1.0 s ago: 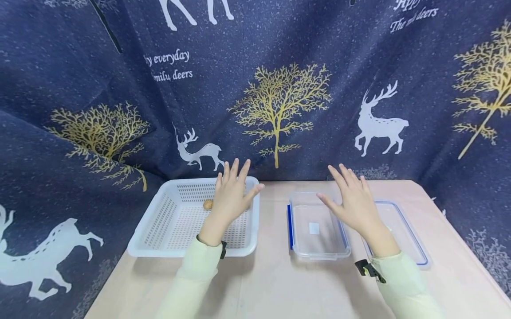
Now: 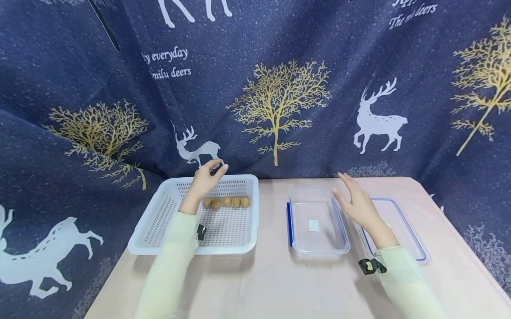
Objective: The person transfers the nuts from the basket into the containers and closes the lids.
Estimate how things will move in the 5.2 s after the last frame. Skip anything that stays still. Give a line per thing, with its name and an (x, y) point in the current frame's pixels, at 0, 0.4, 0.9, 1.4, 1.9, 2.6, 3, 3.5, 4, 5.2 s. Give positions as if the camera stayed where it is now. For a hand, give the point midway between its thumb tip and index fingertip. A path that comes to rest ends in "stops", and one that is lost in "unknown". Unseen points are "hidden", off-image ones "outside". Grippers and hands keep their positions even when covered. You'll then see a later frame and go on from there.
brown walnut: (207, 203) (207, 203) (207, 203) (207, 203) (207, 203) (207, 203) (208, 202) (208, 202) (207, 201) (221, 179)
left hand: (222, 163) (212, 164) (202, 173) (201, 185) (202, 192) (204, 196) (207, 201) (207, 202) (205, 199) (217, 178)
right hand: (336, 181) (341, 186) (340, 197) (339, 204) unknown

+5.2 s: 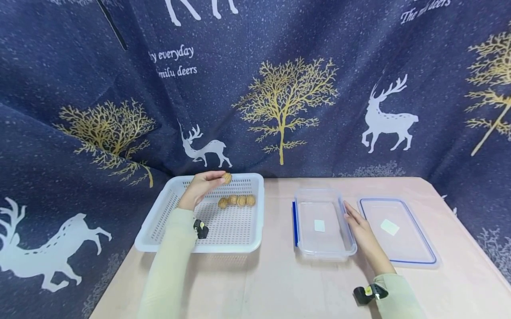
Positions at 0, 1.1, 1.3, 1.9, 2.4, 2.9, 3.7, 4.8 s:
brown walnut: (227, 178) (271, 165) (288, 170) (327, 206) (335, 223) (340, 235) (340, 248) (340, 248)
left hand: (223, 177) (266, 163) (284, 169) (324, 204) (334, 223) (340, 233) (337, 238) (314, 193)

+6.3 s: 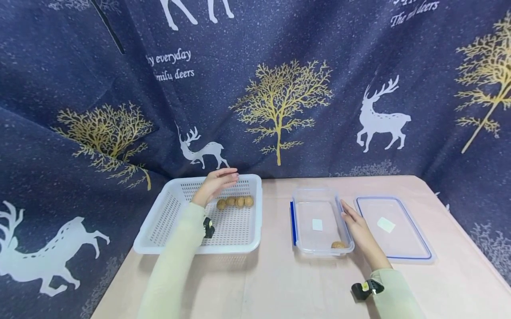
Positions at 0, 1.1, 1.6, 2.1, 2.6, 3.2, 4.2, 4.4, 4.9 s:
brown walnut: (221, 205) (221, 205) (221, 205) (221, 204) (221, 203) (222, 200) (232, 186) (234, 182) (246, 176)
left hand: (234, 174) (215, 193) (218, 199) (221, 204) (220, 203) (220, 198) (230, 184) (233, 182) (244, 175)

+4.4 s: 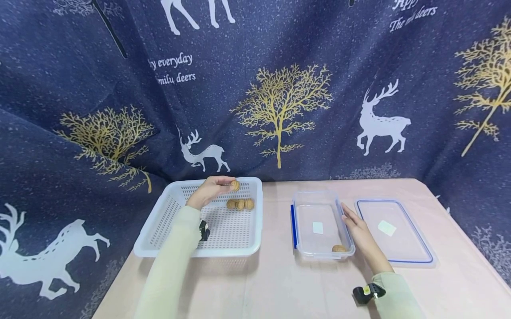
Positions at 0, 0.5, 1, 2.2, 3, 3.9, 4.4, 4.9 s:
brown walnut: (235, 185) (247, 179) (261, 176) (297, 172) (320, 193) (334, 221) (337, 227) (337, 232)
left hand: (233, 184) (244, 178) (258, 175) (295, 171) (318, 192) (334, 220) (338, 227) (337, 233)

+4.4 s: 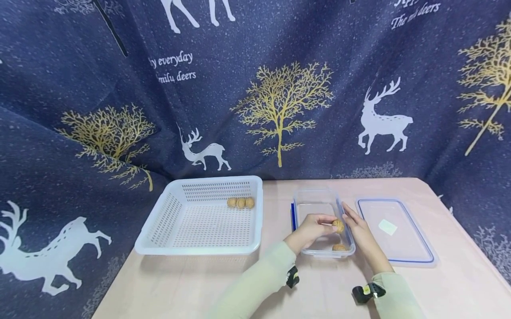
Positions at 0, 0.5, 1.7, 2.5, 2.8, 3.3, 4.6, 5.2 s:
brown walnut: (338, 226) (337, 231) (339, 238) stops
left hand: (338, 226) (338, 232) (339, 238) (332, 221) (329, 210) (314, 184) (242, 175) (228, 187)

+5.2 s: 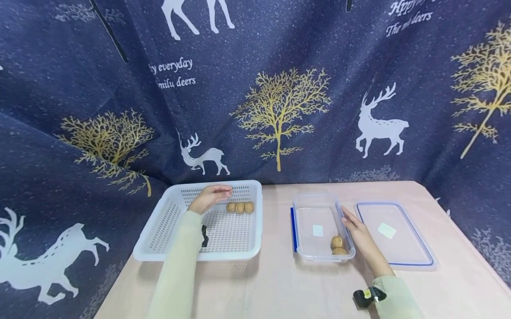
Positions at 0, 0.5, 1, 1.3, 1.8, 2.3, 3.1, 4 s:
brown walnut: (231, 207) (231, 207) (231, 207) (231, 208) (231, 208) (228, 206) (229, 198) (238, 187)
left hand: (227, 192) (228, 201) (228, 204) (229, 208) (229, 208) (226, 205) (227, 198) (234, 187)

